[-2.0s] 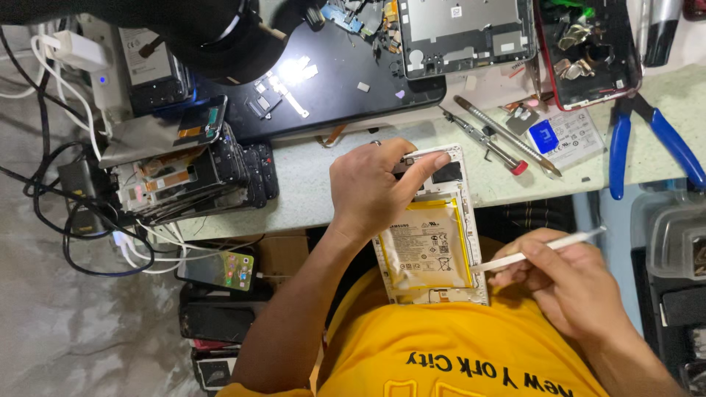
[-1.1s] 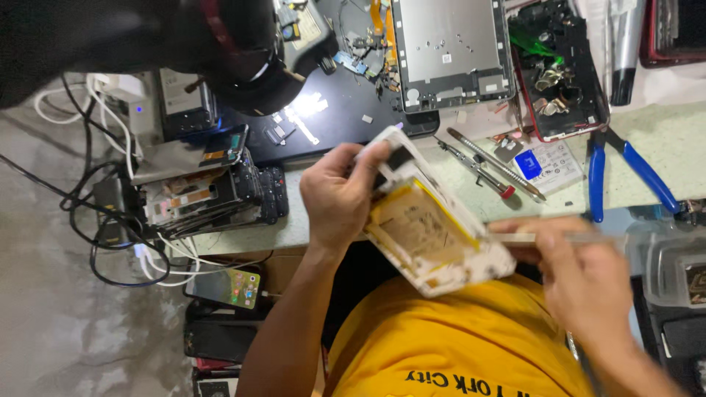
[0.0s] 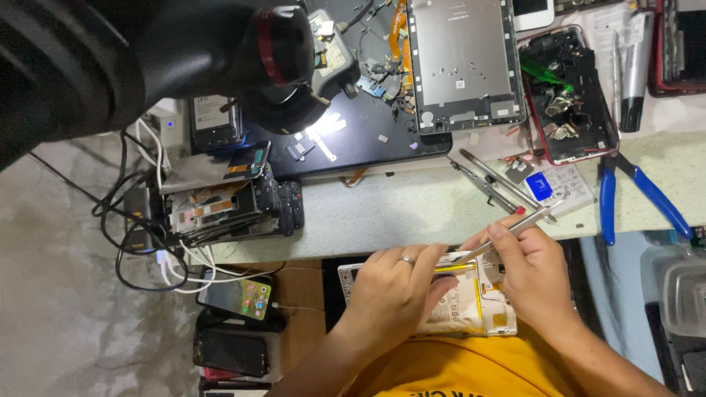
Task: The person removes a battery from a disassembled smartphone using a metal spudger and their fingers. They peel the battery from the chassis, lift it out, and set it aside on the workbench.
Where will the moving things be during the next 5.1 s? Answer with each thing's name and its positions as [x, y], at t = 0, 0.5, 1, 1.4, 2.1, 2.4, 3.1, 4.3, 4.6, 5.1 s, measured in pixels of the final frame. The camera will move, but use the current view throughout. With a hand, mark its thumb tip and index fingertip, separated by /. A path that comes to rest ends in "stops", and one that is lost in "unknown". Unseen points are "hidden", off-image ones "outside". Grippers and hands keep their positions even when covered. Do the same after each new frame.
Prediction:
white device chassis with yellow-edged battery: [428, 298] [428, 292] [426, 294] [423, 295] [423, 296] [425, 297] [426, 300] [425, 298] [426, 297] [417, 270]
metal spudger: [505, 234] [501, 225] [503, 225] [521, 227] [504, 226] [509, 244] [503, 239] [533, 253] [533, 255] [545, 233]
left hand: [453, 283]/[434, 260] [456, 278]/[429, 273] [461, 286]/[435, 269] [466, 293]/[428, 267] [474, 302]/[430, 275] [476, 306]/[432, 280] [477, 312]/[429, 286] [472, 305]/[431, 274] [473, 305]/[430, 274] [468, 269]/[420, 249]
right hand: [495, 228]/[477, 243] [488, 223]/[476, 237] [483, 236]/[477, 244] [508, 225]/[501, 230] [485, 235]/[480, 236] [488, 257]/[490, 253] [492, 240]/[489, 248] [508, 255]/[508, 256] [517, 256]/[513, 261] [527, 232]/[520, 233]

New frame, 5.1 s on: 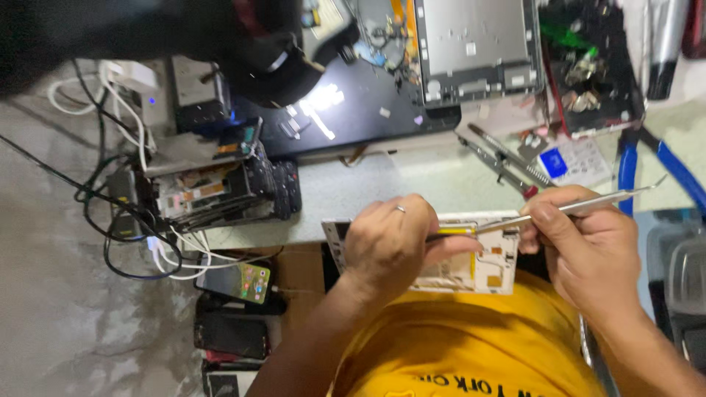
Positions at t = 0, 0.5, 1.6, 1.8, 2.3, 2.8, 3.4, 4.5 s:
white device chassis with yellow-edged battery: [421, 254] [393, 190] [397, 205] [398, 203] [400, 203] [396, 202] [392, 203] [397, 195]
metal spudger: [563, 210] [535, 118] [511, 194] [523, 207] [525, 250] [508, 250] [472, 259] [483, 213]
left hand: [478, 251]/[424, 231] [458, 202]/[417, 151] [434, 163]/[425, 155] [430, 160]/[423, 155] [426, 153]/[418, 153] [421, 152]/[415, 154] [418, 153]/[410, 156] [431, 156]/[419, 154]
right hand: [542, 209]/[533, 211] [511, 114]/[506, 120] [491, 185]/[490, 178] [503, 198]/[500, 190] [503, 235]/[502, 226] [485, 235]/[488, 226] [502, 261]/[473, 250] [494, 236]/[468, 193]

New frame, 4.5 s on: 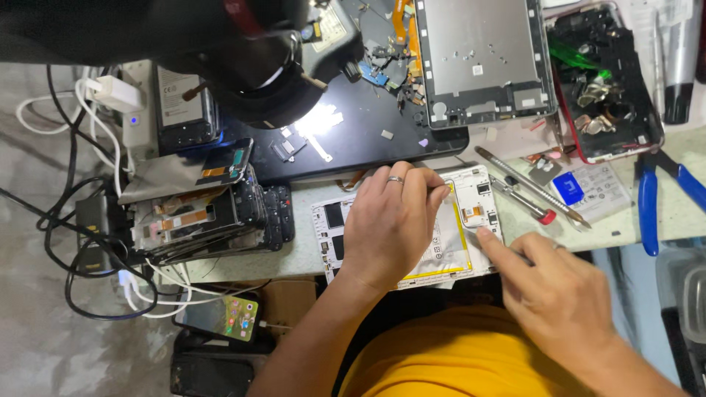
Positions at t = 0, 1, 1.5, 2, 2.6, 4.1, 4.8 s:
left hand: [445, 193]/[432, 190] [452, 197]/[440, 191] [450, 200]/[438, 194] [449, 199]/[436, 196] [451, 197]/[440, 193] [459, 202]/[441, 199] [455, 202]/[440, 200]
right hand: [508, 276]/[481, 232] [499, 275]/[483, 241] [501, 272]/[480, 237] [494, 269]/[477, 232] [494, 266]/[476, 230] [501, 277]/[470, 235] [494, 279]/[471, 243]

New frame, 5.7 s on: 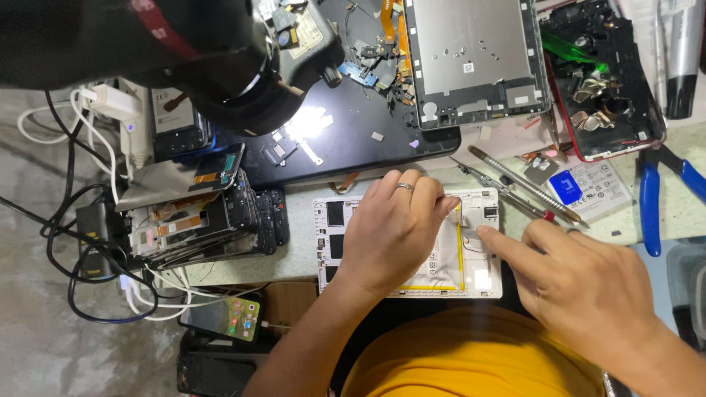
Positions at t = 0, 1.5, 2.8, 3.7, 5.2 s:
white device chassis with yellow-edged battery: [408, 245] [406, 248] [405, 248] [403, 252] [391, 262]
metal spudger: [502, 245] [504, 246] [503, 240] [495, 250] [493, 278]
left hand: [453, 203]/[433, 203] [454, 203]/[434, 205] [460, 212]/[439, 208] [458, 209]/[436, 210] [452, 243]/[430, 227]
right hand: [522, 270]/[485, 234] [520, 273]/[487, 235] [514, 267]/[483, 231] [495, 266]/[471, 236] [493, 289]/[471, 265]

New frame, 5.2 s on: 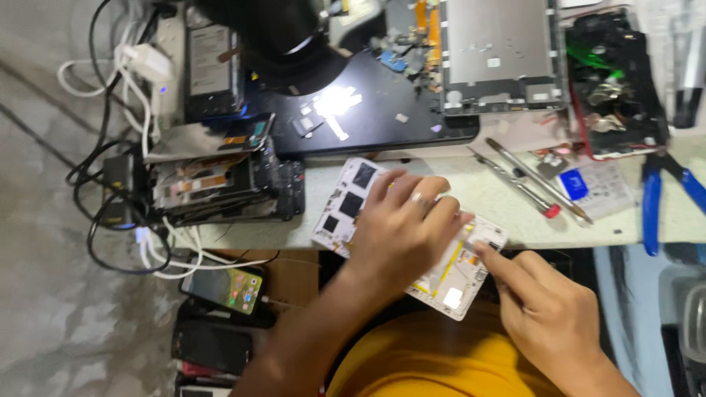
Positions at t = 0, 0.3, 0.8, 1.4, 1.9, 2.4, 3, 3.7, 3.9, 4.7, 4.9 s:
metal spudger: [502, 266] [506, 270] [507, 269] [514, 270] [511, 259] [524, 269] [520, 272] [523, 274] [524, 275] [525, 265] [531, 259]
left hand: [469, 225]/[450, 208] [465, 295]/[402, 205] [451, 279]/[404, 205] stops
right hand: [500, 277]/[482, 251] [505, 284]/[485, 251] [511, 287]/[480, 249] [520, 290]/[493, 253] [518, 272]/[490, 237] [515, 268]/[516, 256] [513, 274]/[512, 262] [511, 270]/[512, 262] [508, 266]/[511, 255] [506, 258]/[512, 251] [514, 262]/[516, 253]

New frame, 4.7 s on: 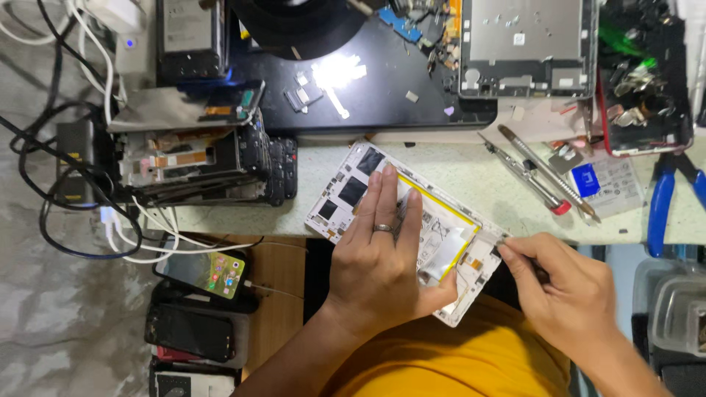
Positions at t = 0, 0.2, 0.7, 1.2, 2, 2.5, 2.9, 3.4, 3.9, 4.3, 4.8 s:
white device chassis with yellow-edged battery: [407, 233] [408, 234] [417, 243] [421, 200] [434, 194] [449, 205] [452, 205] [457, 209] [455, 209] [455, 209] [459, 214]
metal spudger: [525, 258] [531, 252] [529, 271] [503, 273] [539, 261] [546, 248] [551, 247] [545, 260] [533, 259] [533, 264] [546, 265]
left hand: [452, 266]/[409, 190] [453, 268]/[410, 193] [454, 282]/[417, 205] [467, 265]/[460, 194] [473, 264]/[380, 175] [469, 278]/[398, 181] [470, 279]/[401, 181] [468, 282]/[408, 181] [466, 284]/[407, 180] [466, 282]/[407, 177] [440, 190]/[436, 155]
right hand: [505, 251]/[512, 244] [513, 255]/[516, 246] [505, 269]/[516, 241] [483, 266]/[479, 260] [522, 264]/[539, 258] [541, 259]/[560, 254] [547, 253]/[564, 249] [531, 260]/[543, 251] [516, 257]/[527, 251] [511, 256]/[520, 253] [524, 256]/[533, 250]

